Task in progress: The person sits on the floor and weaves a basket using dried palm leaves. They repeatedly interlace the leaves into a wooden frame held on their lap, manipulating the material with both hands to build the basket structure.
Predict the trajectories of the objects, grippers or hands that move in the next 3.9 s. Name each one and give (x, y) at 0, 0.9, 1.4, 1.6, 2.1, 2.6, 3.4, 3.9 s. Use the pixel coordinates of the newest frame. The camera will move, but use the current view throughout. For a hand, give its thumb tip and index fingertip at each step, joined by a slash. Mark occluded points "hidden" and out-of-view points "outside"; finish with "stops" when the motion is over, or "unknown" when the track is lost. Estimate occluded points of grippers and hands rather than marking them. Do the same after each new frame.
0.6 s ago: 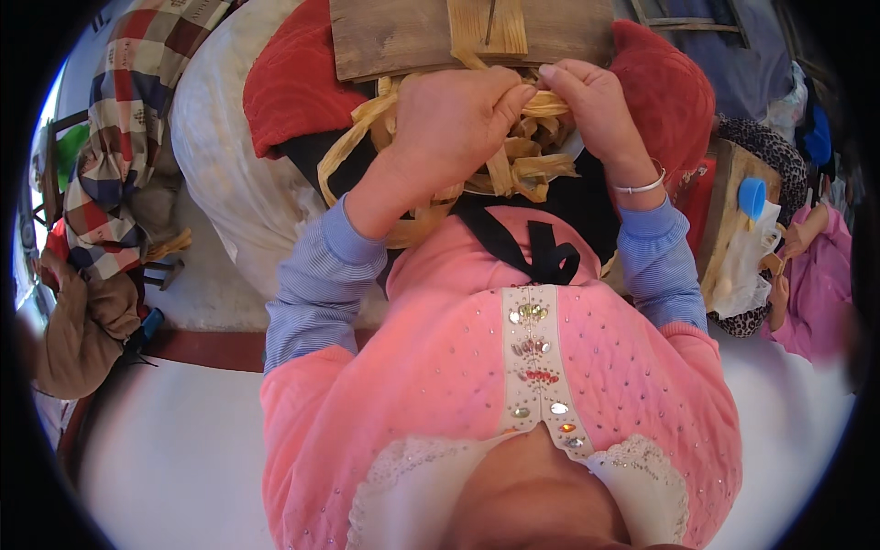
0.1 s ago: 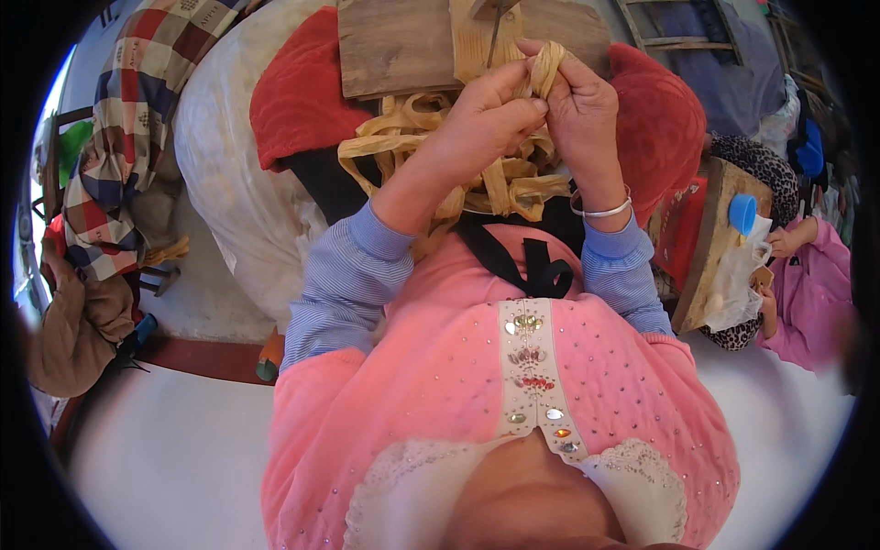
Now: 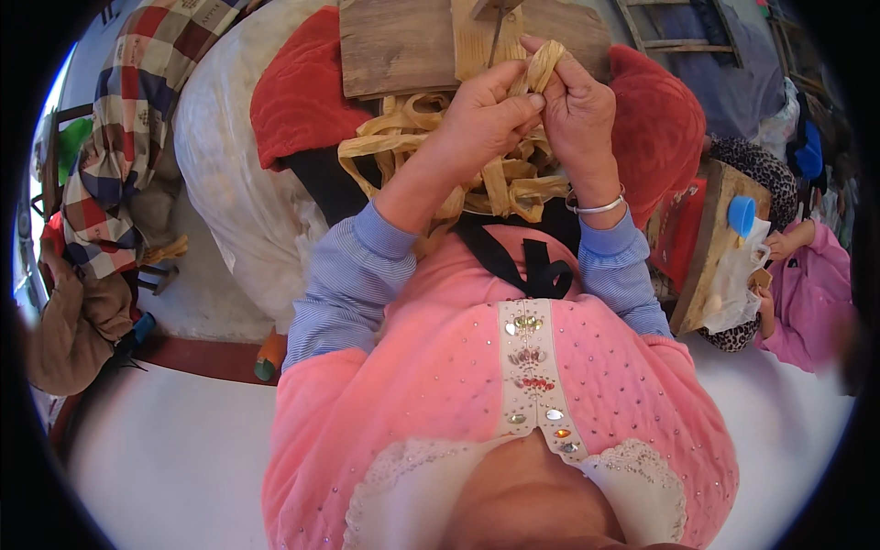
long tan dried leaf strip: (542, 67) (532, 83) (498, 97) (504, 81) (500, 48) (444, 30) (475, 98) (526, 122)
left hand: (541, 99)/(551, 90) (529, 84)/(518, 75) (482, 120)/(477, 115) (496, 100)/(494, 90) (482, 38)/(491, 42) (441, 29)/(454, 24) (456, 99)/(463, 76) (553, 120)/(549, 127)
right hand: (534, 62)/(528, 45) (531, 91)/(526, 88) (556, 57)/(540, 51) (520, 79)/(510, 77) (534, 44)/(523, 48) (540, 87)/(519, 65) (546, 164)/(546, 130) (533, 87)/(534, 73)

